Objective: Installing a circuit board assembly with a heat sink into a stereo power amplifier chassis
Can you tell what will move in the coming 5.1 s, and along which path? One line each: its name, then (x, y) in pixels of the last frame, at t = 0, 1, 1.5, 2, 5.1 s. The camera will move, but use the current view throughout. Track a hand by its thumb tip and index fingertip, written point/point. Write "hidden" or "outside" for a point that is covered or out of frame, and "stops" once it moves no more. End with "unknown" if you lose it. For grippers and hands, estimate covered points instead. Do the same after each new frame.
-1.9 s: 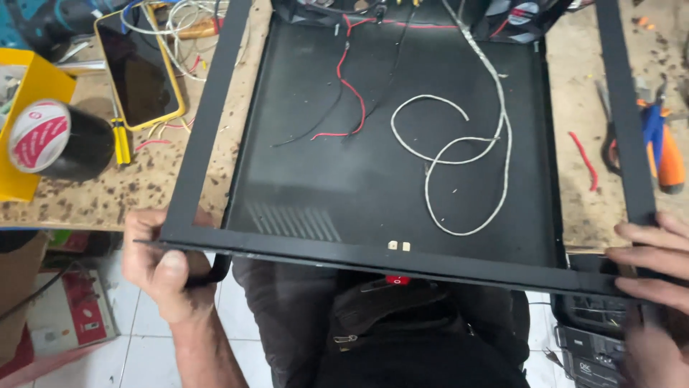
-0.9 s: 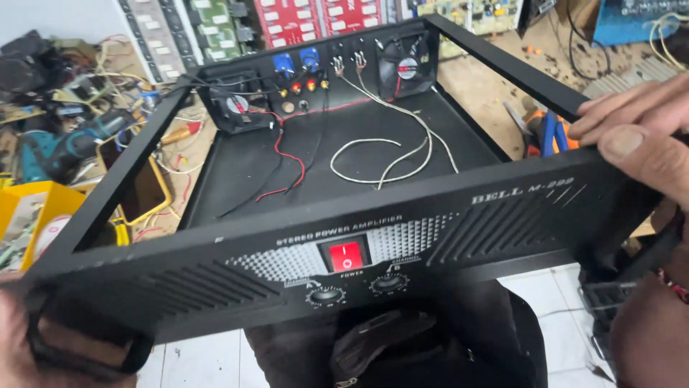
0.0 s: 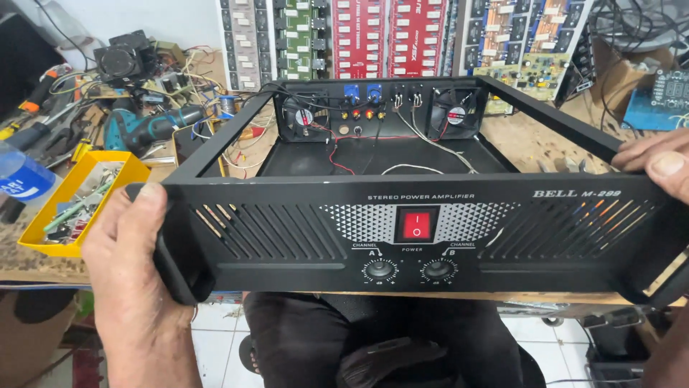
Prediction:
black amplifier chassis: (393, 178) (388, 187) (387, 189) (385, 183) (382, 232)
left hand: (150, 187)/(152, 209) (132, 196)/(154, 194) (118, 201)/(118, 235) (122, 191)/(144, 225) (134, 283)/(139, 262)

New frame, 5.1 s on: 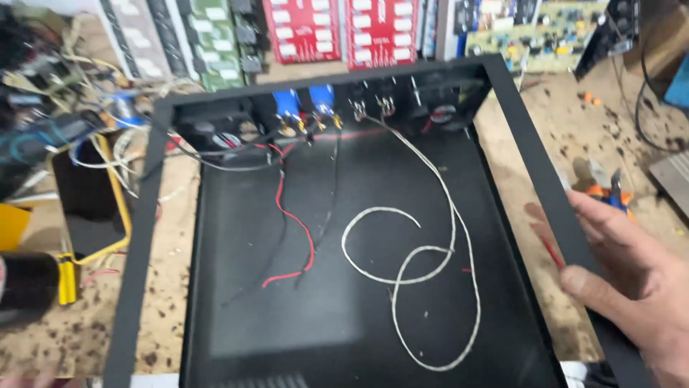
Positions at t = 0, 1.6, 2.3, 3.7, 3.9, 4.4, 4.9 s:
black amplifier chassis: (355, 259) (345, 232) (333, 234) stops
blue circuit board with aluminium heat sink: (497, 16) (497, 16) (497, 16) (497, 16) (497, 16) outside outside
looped white cable: (422, 253) (422, 253) (400, 203) (387, 210) (379, 211) (387, 216) (387, 216)
left hand: (26, 382)/(35, 345) (96, 324)/(128, 307) (378, 138)/(373, 146) (388, 141)/(400, 149) (384, 152)/(404, 141) (235, 226)/(225, 212) outside
right hand: (570, 271)/(571, 192) (522, 215)/(516, 146) (524, 275)/(522, 198) (535, 269)/(514, 194) (613, 115)/(643, 65) outside outside

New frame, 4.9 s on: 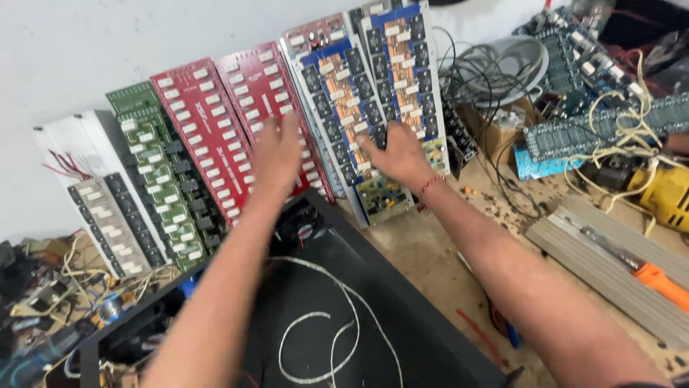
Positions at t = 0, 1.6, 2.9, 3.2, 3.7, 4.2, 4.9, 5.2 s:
blue circuit board with aluminium heat sink: (351, 119) (265, 251) (318, 317) (320, 331) (329, 347) (328, 340) (328, 286) (341, 303)
looped white cable: (339, 329) (339, 329) outside outside outside outside outside outside
left hand: (299, 109)/(286, 118) (185, 217)/(211, 218) outside outside outside outside outside/(267, 386) outside/(266, 385)
right hand: (358, 134)/(385, 132) (209, 211)/(265, 191) (264, 288)/(319, 267) (263, 307)/(311, 277) (278, 327)/(315, 308) (287, 331)/(322, 303) (283, 248)/(332, 236) (298, 260)/(341, 263)

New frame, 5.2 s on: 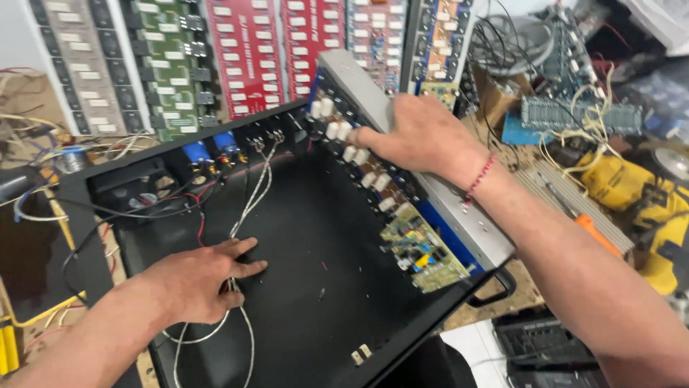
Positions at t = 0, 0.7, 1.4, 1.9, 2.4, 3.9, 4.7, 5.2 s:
blue circuit board with aluminium heat sink: (404, 172) (391, 191) (382, 207) (375, 205) (373, 210) (421, 169) (271, 211) (57, 249)
looped white cable: (221, 307) (213, 316) (218, 315) (218, 306) (220, 309) (215, 316) outside outside
left hand: (238, 296)/(266, 265) (229, 301)/(254, 268) (235, 300)/(257, 267) (238, 298)/(265, 264) (241, 297)/(267, 264) (236, 300)/(265, 266) (180, 137)/(248, 141) outside/(5, 151)
right hand: (351, 136)/(401, 144) (345, 155)/(386, 151) (335, 177)/(372, 169) (332, 188)/(378, 190) (338, 203)/(370, 180) (350, 130)/(378, 129) (289, 135)/(260, 179) (219, 226)/(235, 229)

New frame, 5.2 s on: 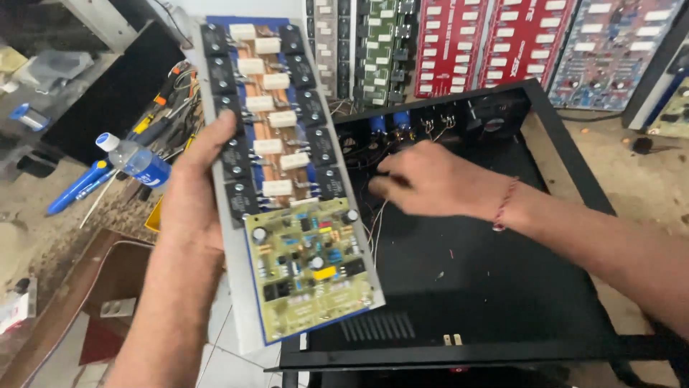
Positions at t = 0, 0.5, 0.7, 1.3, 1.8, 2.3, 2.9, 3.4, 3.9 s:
blue circuit board with aluminium heat sink: (282, 178) (242, 188) (233, 192) (295, 213) (232, 203) (307, 203) (337, 210) (347, 216) (343, 221)
looped white cable: (377, 232) (375, 256) (423, 255) (507, 238) stops
thick black cable: (312, 158) (312, 158) (312, 158) (326, 158) (338, 158) (415, 130) (444, 140) (447, 145) (448, 146)
thin red and black wire: hidden (377, 202) (404, 199) (388, 211) stops
left hand: (236, 122)/(274, 118) (195, 138)/(231, 136) (192, 148)/(228, 149) (276, 160)/(284, 169) (186, 163)/(216, 150) (302, 154)/(295, 159) (356, 165)/(329, 179) (370, 174)/(339, 183) (369, 188)/(344, 194)
right hand: (370, 189)/(382, 193) (393, 286)/(356, 265) (452, 293)/(408, 261) (456, 200)/(464, 200) (336, 178)/(346, 171) (406, 149)/(402, 156) (424, 142)/(426, 155) (426, 146)/(431, 156) (427, 146)/(433, 159)

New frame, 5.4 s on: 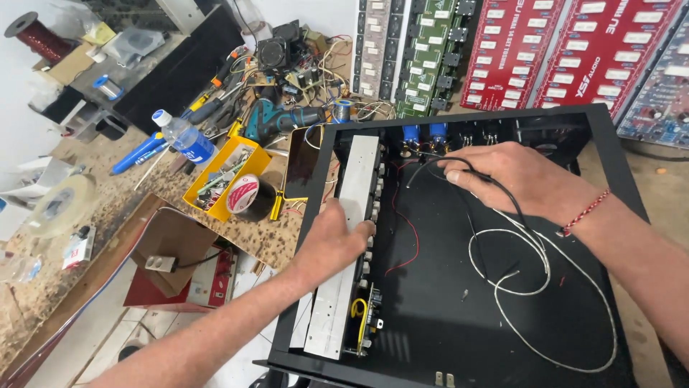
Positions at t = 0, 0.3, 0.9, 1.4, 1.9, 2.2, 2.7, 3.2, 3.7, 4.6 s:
blue circuit board with aluminium heat sink: (350, 246) (348, 247) (359, 254) (346, 248) (339, 247) (325, 249) (325, 257) (310, 249) (305, 249) (306, 241)
thick black cable: (468, 167) (475, 166) (478, 168) (475, 171) (453, 182) (433, 179) stops
left hand: (371, 224)/(349, 220) (366, 224)/(344, 219) (366, 221)/(349, 221) (367, 223)/(342, 219) (359, 245)/(338, 212) (308, 224)/(307, 199) (294, 220)/(318, 222) (254, 217)/(314, 198) (241, 218)/(309, 197) (243, 232)/(305, 201)
right hand: (451, 178)/(442, 173) (453, 173)/(441, 174) (456, 165)/(445, 173) (455, 172)/(445, 178) (482, 226)/(435, 217) (442, 241)/(405, 217) (346, 279)/(351, 197) (333, 273)/(343, 188) (329, 276)/(342, 192) (328, 264)/(336, 191)

